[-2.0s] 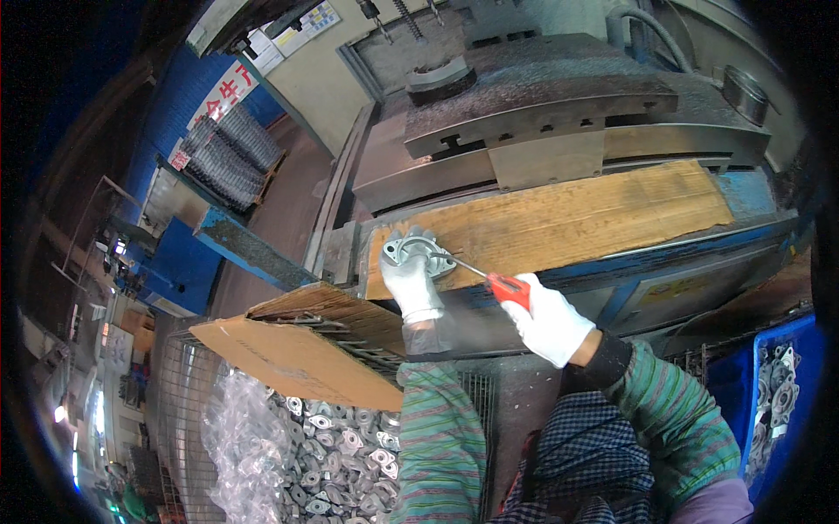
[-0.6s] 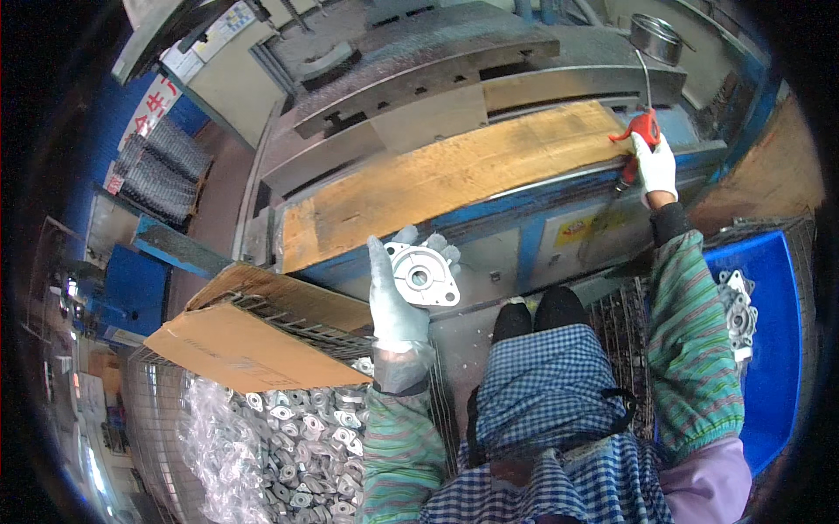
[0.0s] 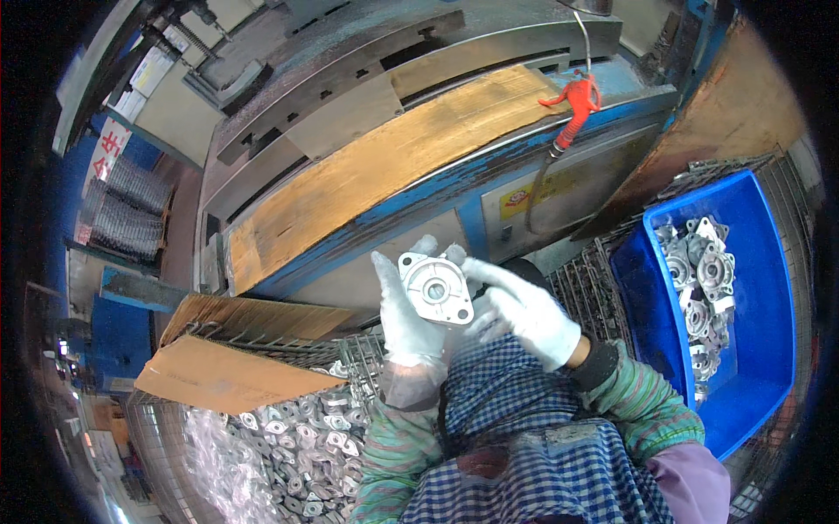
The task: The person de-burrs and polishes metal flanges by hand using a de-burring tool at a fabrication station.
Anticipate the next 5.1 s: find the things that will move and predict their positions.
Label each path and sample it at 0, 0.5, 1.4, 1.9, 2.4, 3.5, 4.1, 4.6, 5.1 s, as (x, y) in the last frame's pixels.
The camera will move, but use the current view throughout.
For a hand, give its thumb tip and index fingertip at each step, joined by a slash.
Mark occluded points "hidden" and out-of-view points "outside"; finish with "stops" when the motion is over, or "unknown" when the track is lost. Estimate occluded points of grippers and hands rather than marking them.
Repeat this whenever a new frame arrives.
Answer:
red air blow gun: (578, 98) (578, 98) (578, 98) (578, 98) (578, 98) (578, 98) (595, 116) (597, 63) (260, 57)
oval metal flange: (435, 290) (656, 239) (727, 236) (750, 205) hidden hidden hidden hidden hidden
oval metal flange: hidden hidden hidden hidden (383, 457) (268, 207) (279, 223) stops
left hand: (376, 257)/(435, 244) (447, 283)/(457, 272) (335, 467)/(345, 465) (395, 444)/(382, 448) (384, 445)/(388, 444) (265, 227)/(266, 214) (274, 235)/(277, 227) (282, 225)/(285, 224) (281, 232)/(280, 228)
right hand: (489, 293)/(468, 270) (670, 264)/(649, 254) (740, 250)/(738, 250) (769, 210)/(767, 211) (701, 172)/(694, 157) (545, 175)/(542, 162) (570, 152)/(592, 139) (579, 80)/(589, 78) (284, 88)/(308, 77)

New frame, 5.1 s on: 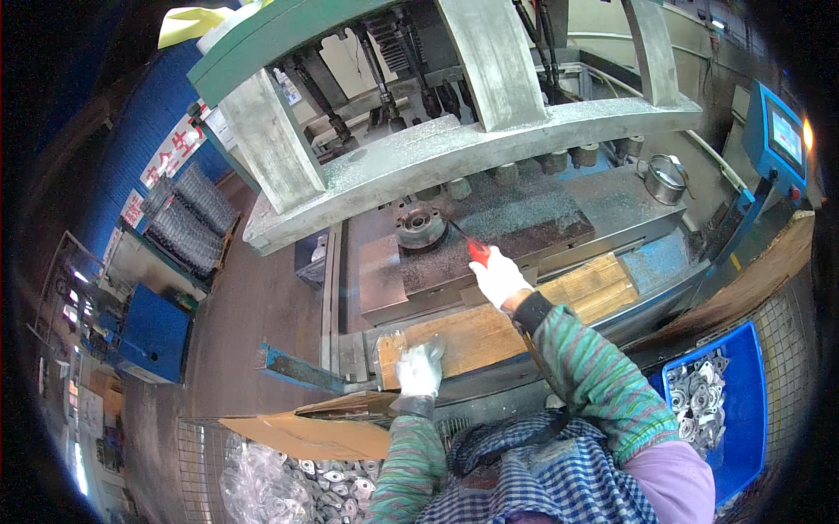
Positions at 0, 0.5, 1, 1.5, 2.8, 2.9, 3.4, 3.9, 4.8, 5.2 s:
red air blow gun: (477, 252) (451, 253) (442, 294) (462, 317) (554, 271) (519, 275) (592, 243) (576, 288) (571, 267) (567, 272)
right hand: (474, 264)/(485, 254) (450, 265)/(462, 255) (442, 306)/(451, 298) (458, 332)/(466, 321) (548, 282)/(559, 277) (512, 286)/(524, 281) (575, 252)/(586, 251) (563, 293)/(574, 293) (555, 269)/(556, 266) (556, 274)/(554, 277)

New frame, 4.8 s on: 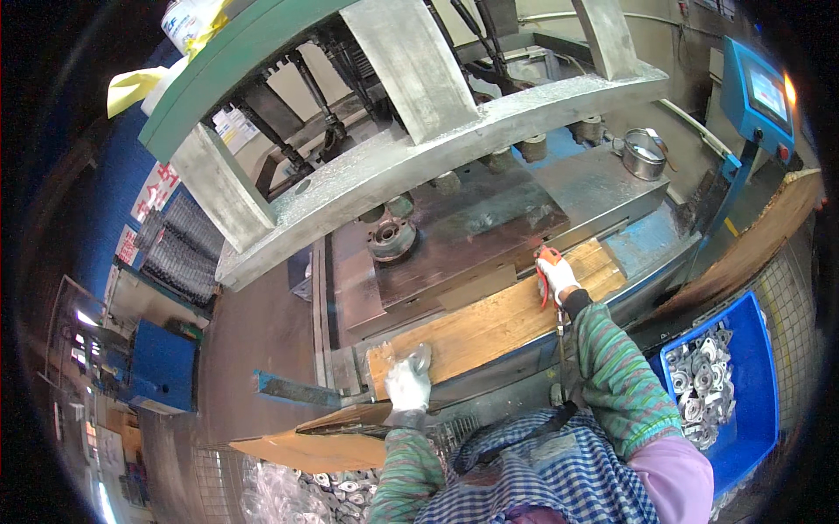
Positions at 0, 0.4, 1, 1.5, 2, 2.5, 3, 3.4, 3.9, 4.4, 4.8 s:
red air blow gun: (547, 261) (542, 267) (555, 290) (562, 312) (416, 287) (436, 270) (406, 261) (442, 261) (653, 269) (642, 274) (642, 274)
oval metal flange: (418, 359) (419, 360) (420, 357) (418, 362) (419, 360) (418, 360) (420, 359) (419, 360) (401, 352) (409, 368) (411, 369)
left hand: (419, 367)/(415, 361) (420, 369)/(417, 362) (418, 369)/(415, 362) (417, 371)/(414, 362) (419, 370)/(416, 361) (417, 371)/(415, 362) (417, 371)/(415, 362) (419, 372)/(416, 363) (411, 354)/(384, 346) (417, 380)/(411, 364) (425, 380)/(419, 371)
right hand: (534, 263)/(536, 259) (535, 268)/(534, 271) (545, 297)/(545, 291) (552, 316)/(560, 303) (421, 296)/(433, 286) (439, 283)/(452, 273) (409, 272)/(421, 259) (446, 275)/(457, 259) (651, 268)/(657, 258) (479, 276)/(473, 260) (393, 240)/(393, 237)

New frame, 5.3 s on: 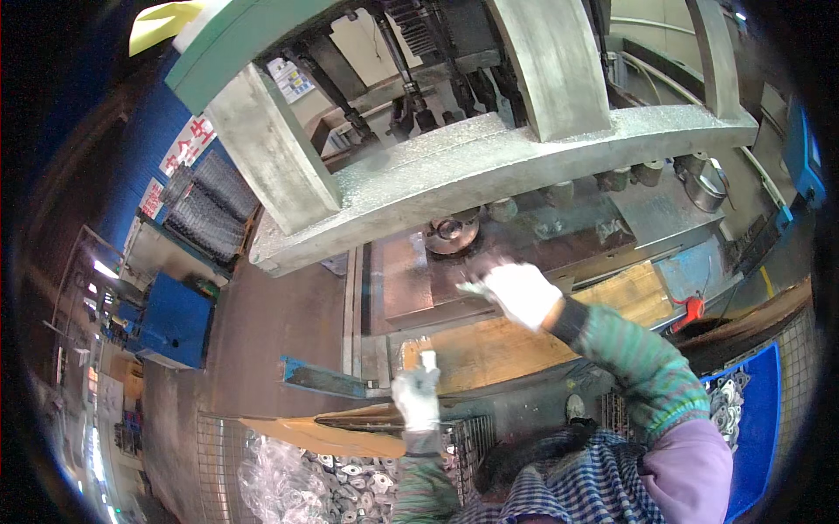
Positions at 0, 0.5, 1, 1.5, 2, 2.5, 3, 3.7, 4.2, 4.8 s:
red air blow gun: (692, 308) (692, 308) (691, 309) (699, 285) (515, 252) (492, 274) (680, 309) (722, 300) (701, 294) (704, 300)
oval metal flange: (427, 365) (454, 237) (443, 261) (399, 302) (389, 337) (430, 296) (446, 227) (457, 229) stops
oval metal flange: (480, 287) (567, 334) stops
left hand: (437, 370)/(429, 374) (450, 243)/(438, 237) (445, 268)/(436, 262) (406, 314)/(393, 313) (393, 354)/(381, 346) (434, 309)/(424, 306) (431, 236)/(426, 223) (441, 237)/(440, 227) (454, 354)/(450, 338) (510, 397)/(505, 382)
right hand: (500, 294)/(484, 284) (581, 352)/(576, 340) (678, 310)/(695, 308) (686, 289)/(689, 285) (510, 265)/(522, 256) (491, 289)/(500, 278) (668, 317)/(678, 301) (717, 300)/(725, 293) (702, 294)/(707, 289) (680, 350)/(685, 338)

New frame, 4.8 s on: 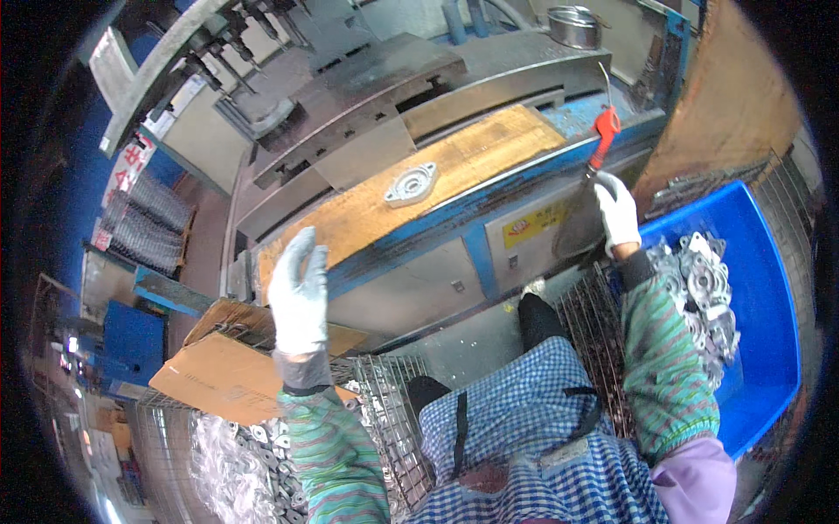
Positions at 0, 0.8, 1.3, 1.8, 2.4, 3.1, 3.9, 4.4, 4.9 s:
red air blow gun: (607, 126) (607, 126) (607, 126) (606, 125) (536, 161) (403, 249) (369, 257) (366, 251) (363, 246)
oval metal flange: (410, 185) (414, 177) (358, 212) (319, 195) (290, 226) (328, 228) (295, 249) stops
left hand: (321, 253)/(310, 233) (431, 189)/(406, 152) (371, 225)/(347, 193) (332, 182)/(305, 176) (271, 214)/(277, 207) (334, 228)/(317, 213) (290, 241)/(282, 237) stops
right hand: (596, 189)/(599, 175) (587, 273)/(588, 261) (581, 257)/(584, 244) (600, 128)/(621, 130) (533, 177)/(538, 156) (405, 265)/(407, 245) (373, 269)/(379, 259) unknown

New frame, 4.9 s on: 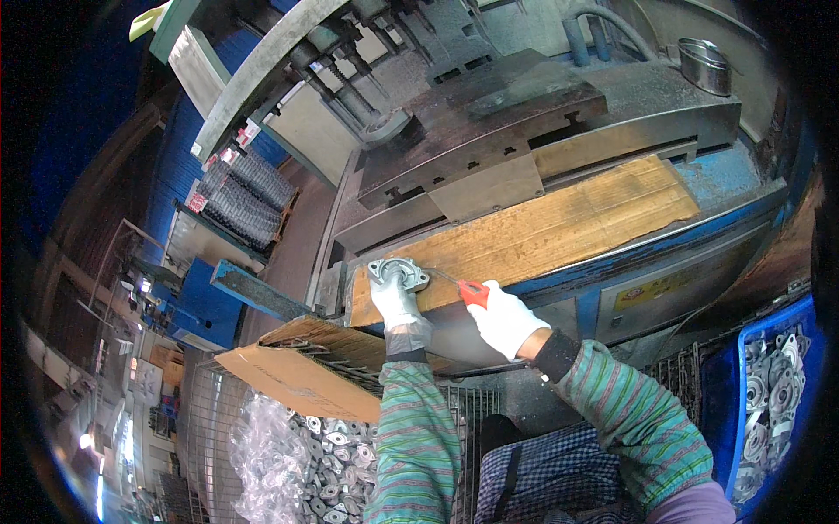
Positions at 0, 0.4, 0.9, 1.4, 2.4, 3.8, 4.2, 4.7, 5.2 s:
red air blow gun: (473, 293) (457, 288) (435, 294) (431, 280) (740, 196) (727, 209) stops
oval metal flange: (400, 275) (401, 274) (400, 274) (395, 273) (408, 270) (401, 264) (405, 258) (398, 273) (393, 283)
left hand: (397, 268)/(386, 259) (398, 267)/(389, 259) (387, 269)/(390, 263) (396, 267)/(391, 264) (402, 266)/(392, 258) (394, 262)/(401, 266) (392, 262)/(399, 269) (394, 264)/(401, 267) (389, 274)/(382, 270)
right hand: (473, 307)/(484, 295) (457, 303)/(469, 290) (435, 308)/(446, 293) (431, 295)/(442, 279) (735, 194)/(740, 183) (724, 47)/(728, 49) (720, 63)/(722, 63) (719, 42)/(724, 50) (723, 44)/(727, 51)

